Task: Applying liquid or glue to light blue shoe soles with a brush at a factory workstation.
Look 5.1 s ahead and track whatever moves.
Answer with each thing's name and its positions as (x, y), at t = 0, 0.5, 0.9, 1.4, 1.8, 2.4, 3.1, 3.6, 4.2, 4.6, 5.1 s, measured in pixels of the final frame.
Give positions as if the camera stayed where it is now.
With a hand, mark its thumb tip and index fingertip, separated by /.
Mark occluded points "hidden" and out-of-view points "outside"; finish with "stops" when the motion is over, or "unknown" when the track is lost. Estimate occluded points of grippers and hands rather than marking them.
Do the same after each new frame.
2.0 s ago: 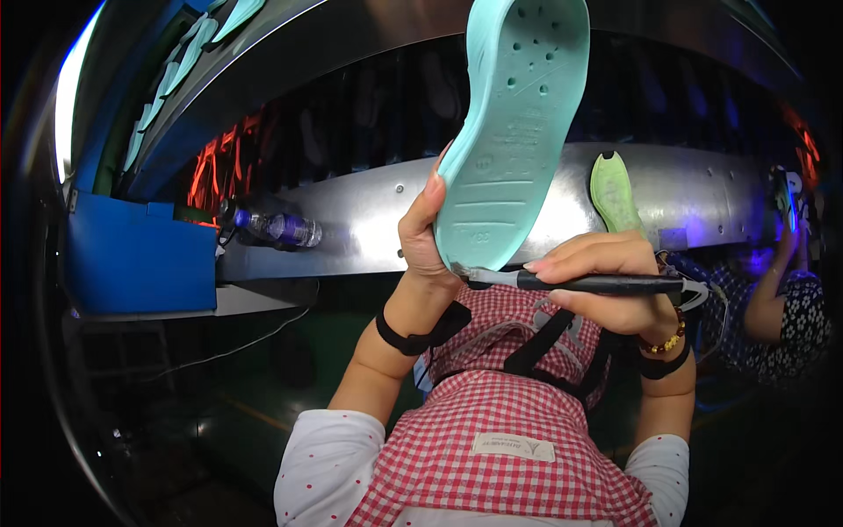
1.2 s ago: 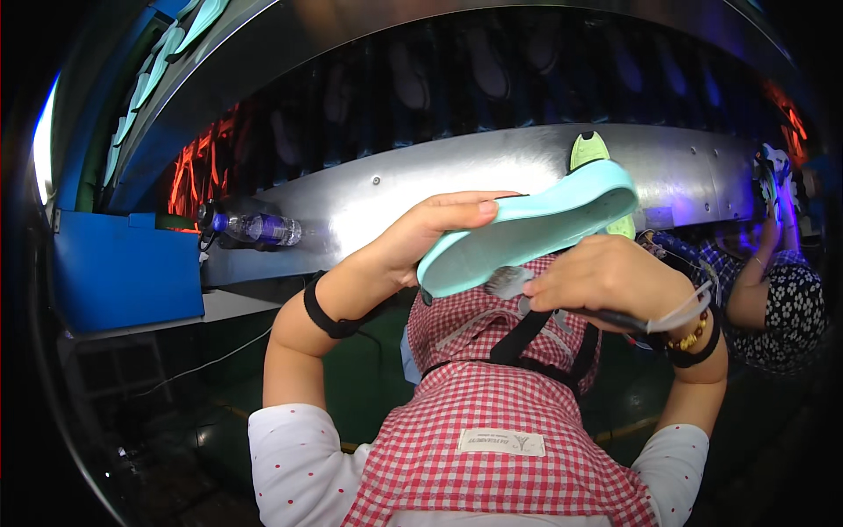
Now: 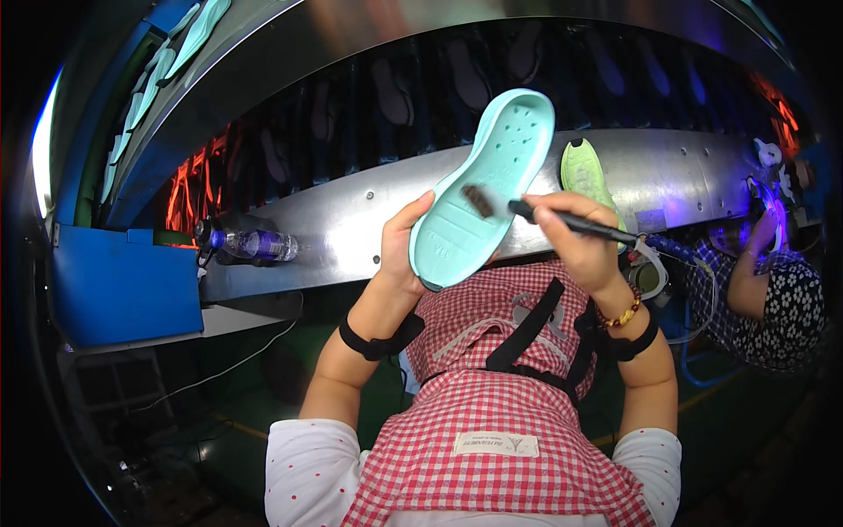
light blue shoe sole: (482, 191) (474, 201) (444, 85) outside outside outside hidden hidden hidden hidden hidden
black-handled glue brush with tube: (553, 219) (539, 230) hidden outside (441, 401) (587, 252) (571, 215) (581, 208) (570, 185) stops
left hand: (430, 194)/(478, 188) (441, 199)/(475, 188) (296, 116)/(393, 64) unknown
right hand: (540, 215)/(532, 201) (505, 230)/(514, 197) (702, 238)/(656, 214) (646, 279)/(611, 250) (624, 258)/(596, 234) (628, 237)/(612, 226) (617, 224)/(601, 213) (620, 222)/(593, 209) (611, 206)/(579, 204) (537, 283)/(539, 215) (520, 297)/(528, 224)

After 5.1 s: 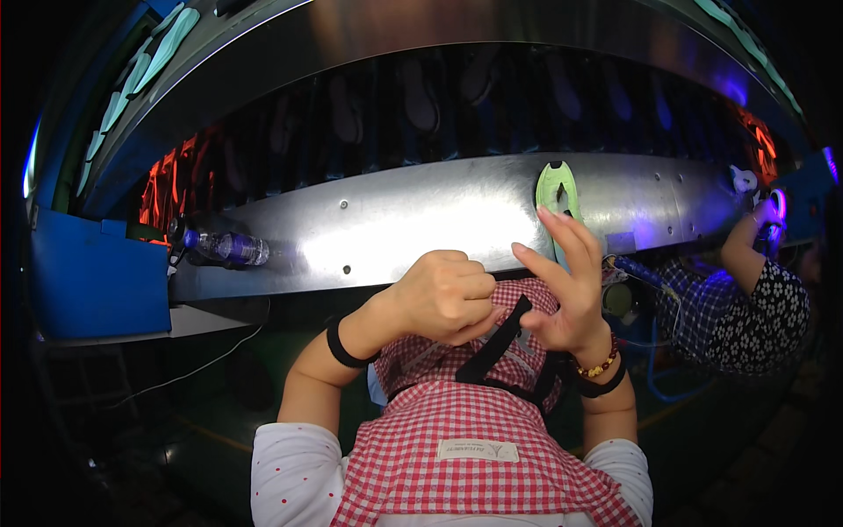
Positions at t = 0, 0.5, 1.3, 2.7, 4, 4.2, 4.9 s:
left hand: (492, 312)/(464, 311) (491, 309)/(464, 309) (495, 312)/(459, 315) (494, 312)/(461, 317) (504, 337)/(528, 263) (500, 346)/(529, 268) (472, 345)/(463, 337)
right hand: (510, 322)/(519, 251) (502, 340)/(506, 272) (531, 296)/(533, 276) (530, 280)/(533, 250) (556, 265)/(564, 240) (549, 269)/(554, 256) (509, 275)/(510, 264)

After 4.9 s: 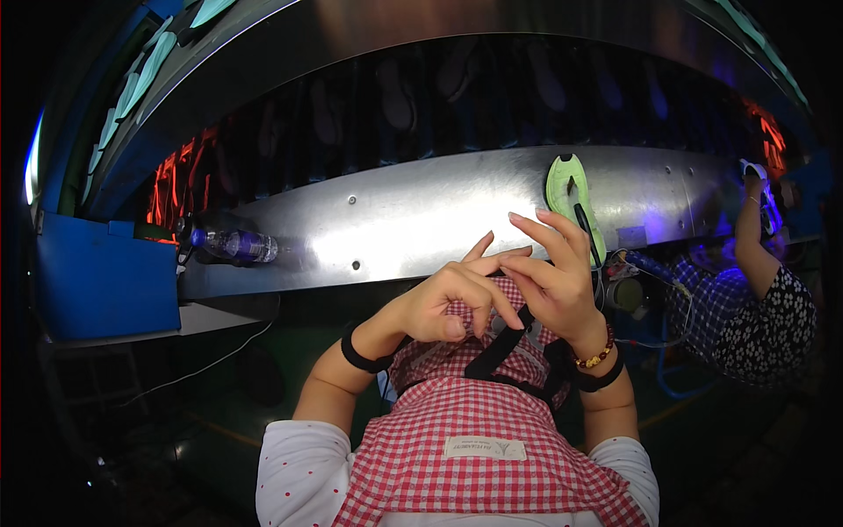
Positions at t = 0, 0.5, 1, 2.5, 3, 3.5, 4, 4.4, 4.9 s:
left hand: (473, 343)/(466, 334) (485, 370)/(473, 338) (509, 325)/(493, 320) (497, 322)/(493, 315) (491, 339)/(478, 338) (489, 344)/(478, 342) stops
right hand: (513, 270)/(514, 258) (517, 273)/(519, 261) (515, 269)/(514, 261) (516, 260)/(517, 255) (519, 271)/(517, 263) (517, 279)/(513, 267) (521, 272)/(519, 262) (524, 280)/(519, 268) (529, 263)/(525, 253)

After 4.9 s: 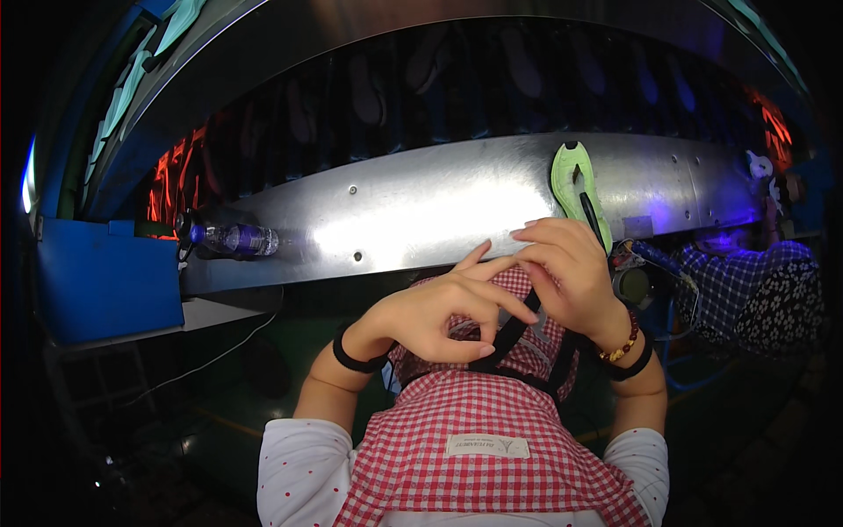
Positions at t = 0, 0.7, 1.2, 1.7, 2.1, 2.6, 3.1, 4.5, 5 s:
left hand: (483, 350)/(474, 349) (499, 336)/(492, 334) (497, 332)/(493, 329) (500, 330)/(501, 328) (499, 329)/(503, 325) (499, 331)/(502, 327) (496, 335)/(500, 329) (486, 324)/(487, 322) (488, 312)/(495, 312)
right hand: (530, 262)/(526, 252) (516, 274)/(513, 267) (508, 268)/(514, 264) (514, 266)/(512, 261) (508, 263)/(511, 259) (511, 264)/(514, 258) (510, 267)/(514, 261) (538, 250)/(537, 242) (535, 261)/(537, 253)

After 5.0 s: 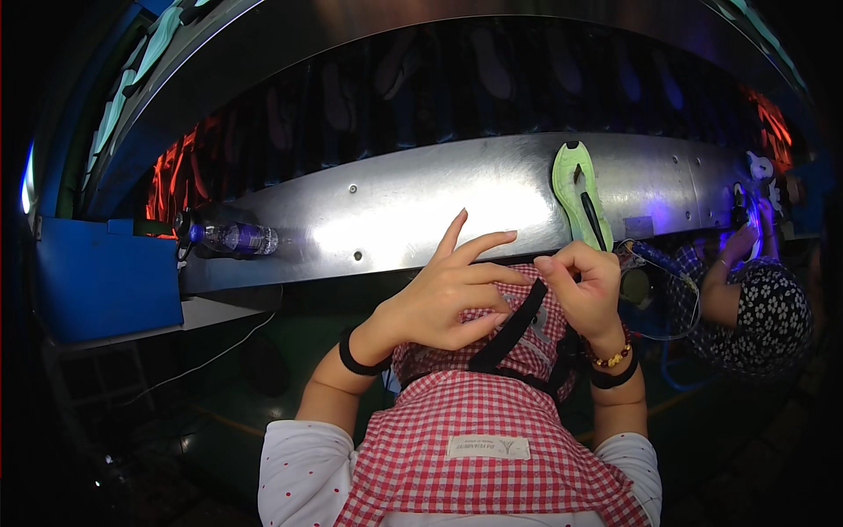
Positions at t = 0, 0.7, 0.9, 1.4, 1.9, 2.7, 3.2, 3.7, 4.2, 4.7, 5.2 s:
black-handled glue brush with tube: (589, 207) (589, 207) (589, 207) (589, 207) (589, 207) (590, 265) (587, 256) (570, 241) (509, 219) (473, 223) (502, 224)
light blue shoe sole: hidden hidden hidden hidden hidden hidden (252, 342) (416, 280) (441, 276) (449, 265) (429, 276)
left hand: (490, 316)/(498, 316) (487, 285)/(503, 285) (480, 303)/(499, 301) (428, 280)/(424, 237) unknown
right hand: (539, 266)/(541, 258) (521, 285)/(520, 273) (518, 307)/(523, 299) (558, 290)/(572, 261) (629, 275)/(595, 275) (612, 305)/(586, 290) (569, 268)/(573, 254) (556, 267)/(556, 239) (492, 240)/(487, 221) (439, 245)/(440, 220) (457, 273)/(451, 248)

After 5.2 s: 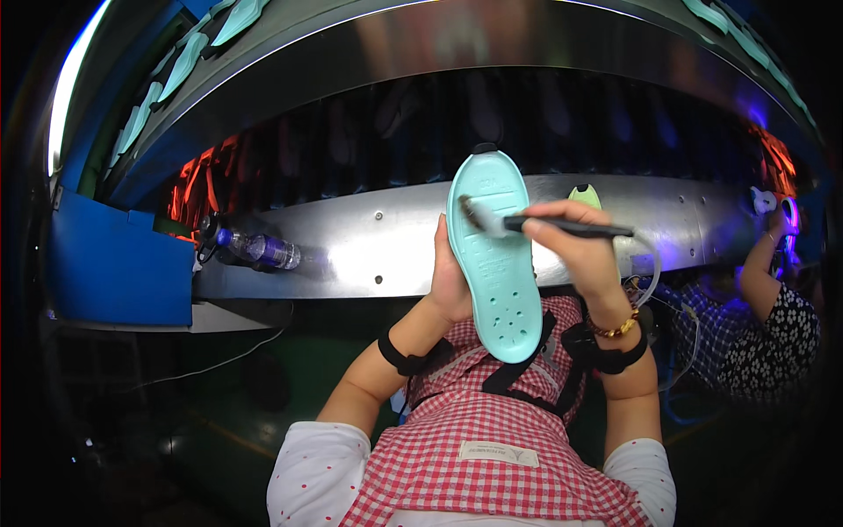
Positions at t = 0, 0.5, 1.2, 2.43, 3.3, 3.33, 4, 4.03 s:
black-handled glue brush with tube: (543, 225) (550, 268) (555, 250) (544, 268) (545, 246) (546, 244) (544, 274) (548, 277)
light blue shoe sole: (495, 253) (477, 233) (431, 190) (512, 254) (474, 236) (476, 240) (470, 227) (469, 227)
left hand: (434, 215)/(509, 212) (418, 209)/(489, 195) (356, 196)/(431, 148) (480, 227)/(505, 240) (423, 187)/(486, 186) (436, 191)/(504, 194) (405, 200)/(482, 177) (399, 200)/(476, 174)
right hand: (526, 238)/(521, 222) (533, 281)/(523, 259) (546, 279)/(539, 258) (556, 300)/(552, 286) (545, 275)/(542, 255) (538, 263)/(536, 245) (522, 303)/(514, 279) (523, 316)/(512, 293)

